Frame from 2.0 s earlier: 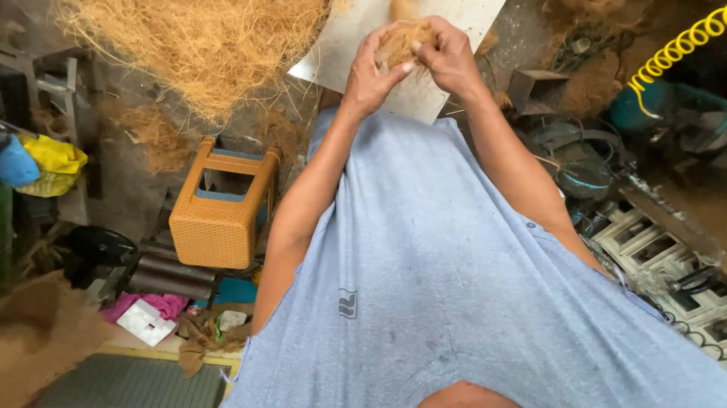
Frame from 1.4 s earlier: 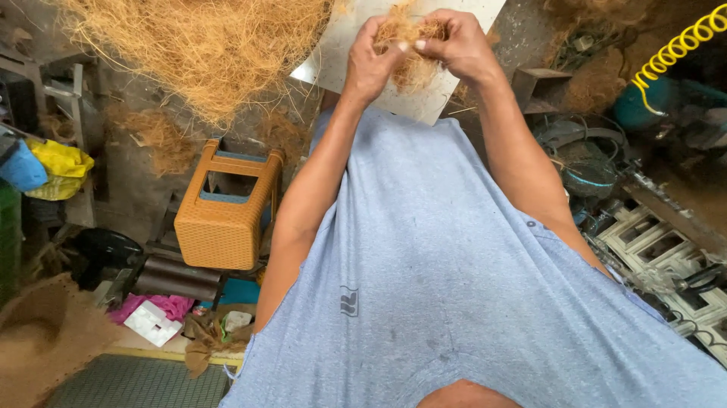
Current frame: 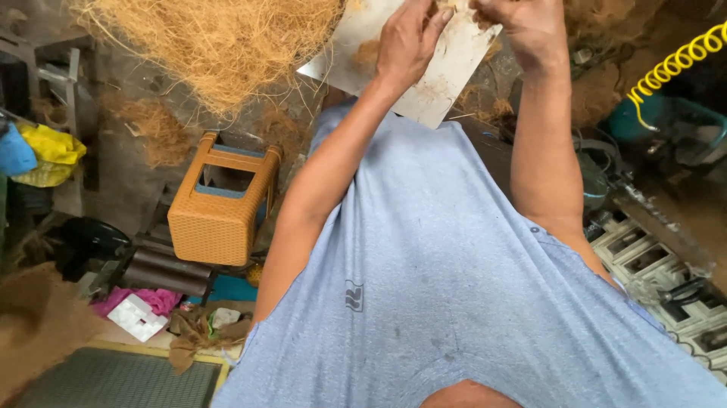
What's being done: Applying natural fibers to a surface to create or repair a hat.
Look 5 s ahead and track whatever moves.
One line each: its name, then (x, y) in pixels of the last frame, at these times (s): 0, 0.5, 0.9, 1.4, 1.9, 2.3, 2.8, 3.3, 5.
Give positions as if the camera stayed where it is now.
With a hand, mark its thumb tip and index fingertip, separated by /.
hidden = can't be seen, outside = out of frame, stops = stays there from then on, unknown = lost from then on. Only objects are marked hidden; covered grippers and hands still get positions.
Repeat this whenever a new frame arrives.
tuft of brown coconut fiber: (468, 9) outside outside (312, 4) outside outside outside outside (401, 41)
left hand: (447, 16)/outside (398, 35)/(405, 45) (420, 54)/(396, 7) outside outside (301, 3)/outside outside/(306, 4) (356, 29)/outside (399, 81)/(392, 53)

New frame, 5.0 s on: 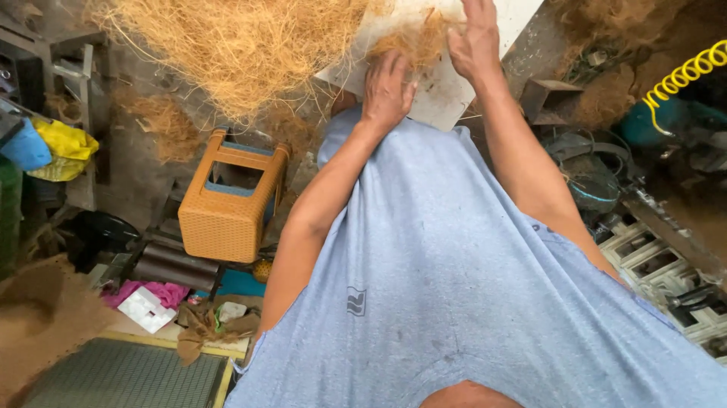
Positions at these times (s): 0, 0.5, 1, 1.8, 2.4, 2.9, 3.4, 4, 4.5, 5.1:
tuft of brown coconut fiber: (416, 41) (417, 59) (416, 53) (444, 43) (460, 51) (589, 19) (542, 14) (450, 24) (365, 22) (310, 39)
fiber-covered hat form: (239, 32) (239, 32) (239, 32) (239, 32) (239, 32) (239, 32) (247, 61) (244, 74) (215, 90) (172, 101)
left hand: (412, 81)/(406, 53) (402, 64)/(412, 50) (405, 50)/(411, 48) (439, 41)/(437, 27) (425, 28)/(427, 44) (397, 48)/(391, 36) (334, 73)/(331, 74) (225, 102)/(217, 91) (260, 108)/(268, 101) (250, 142)/(231, 135)
right hand: (456, 30)/outside (434, 55)/(439, 45) (454, 38)/(455, 40) (447, 47)/(454, 56) (468, 56)/(469, 61) outside/(621, 2) outside (417, 44)/(421, 31) (355, 41)/(339, 36) (278, 68)/(284, 46)

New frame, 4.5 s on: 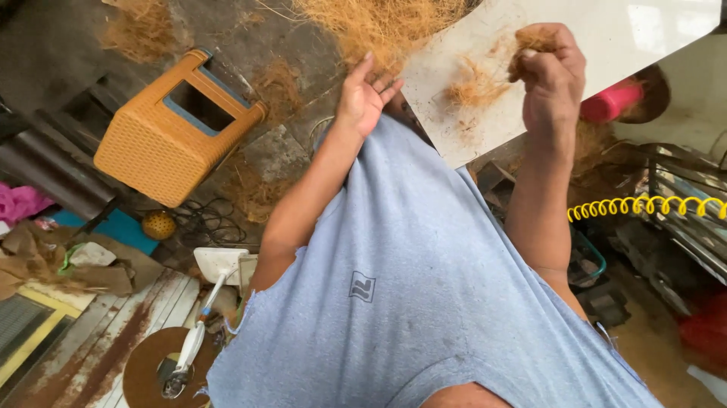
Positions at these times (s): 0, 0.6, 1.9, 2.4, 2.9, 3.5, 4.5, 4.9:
tuft of brown coconut fiber: (530, 45) (500, 30) (452, 26) (458, 67) (458, 67) (510, 95) (578, 100) (572, 99)
fiber-covered hat form: (381, 16) outside stops
left hand: (369, 58)/(367, 56) (365, 83)/(343, 66) (379, 59)/(371, 36) (400, 49)/(379, 10) (417, 50)/outside (418, 48)/outside (555, 88)/(550, 78) (560, 98)/(543, 79)
right hand: (528, 55)/(526, 43) (478, 36)/(493, 22) (452, 15)/(460, 23) unknown

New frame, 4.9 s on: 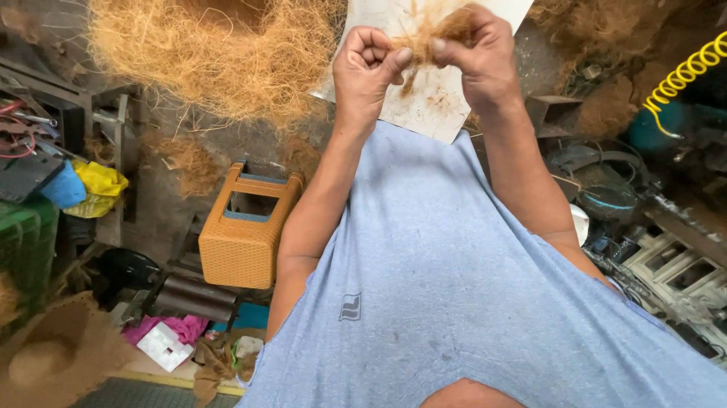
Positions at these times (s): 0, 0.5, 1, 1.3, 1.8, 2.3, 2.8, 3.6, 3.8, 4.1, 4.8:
tuft of brown coconut fiber: (426, 41) (417, 34) (402, 56) (409, 44) (451, 38) (539, 25) (453, 61) (382, 16) (342, 24) (325, 32) (332, 14)
left hand: (409, 50)/(387, 45) (373, 50)/(359, 49) (372, 27)/(379, 37) (380, 19)/(384, 31) (435, 73)/(421, 40) (418, 117)/(416, 84) (411, 38)/(418, 43) (370, 58)/(366, 45) (324, 50)/(320, 45) (312, 39)/(310, 36) (322, 70)/(307, 81)
right hand: (426, 44)/(441, 36) (439, 12)/outside (414, 53)/(423, 57) (394, 66)/(396, 29) (435, 39)/(446, 32) (536, 6)/outside (435, 71)/(439, 63) (361, 23)/(370, 13) (345, 20)/(347, 3) (325, 18)/(333, 10) (333, 1)/outside

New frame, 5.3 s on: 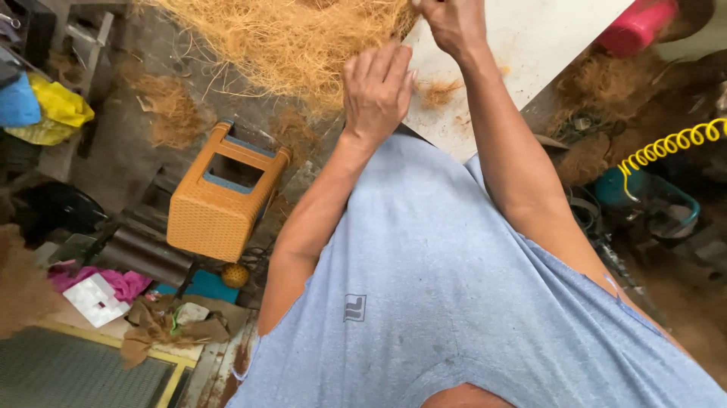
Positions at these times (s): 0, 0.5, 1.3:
tuft of brown coconut fiber: (437, 91) (437, 91) (475, 89)
left hand: (412, 67)/(409, 42) (422, 76)/(406, 34) (464, 95)/(466, 89)

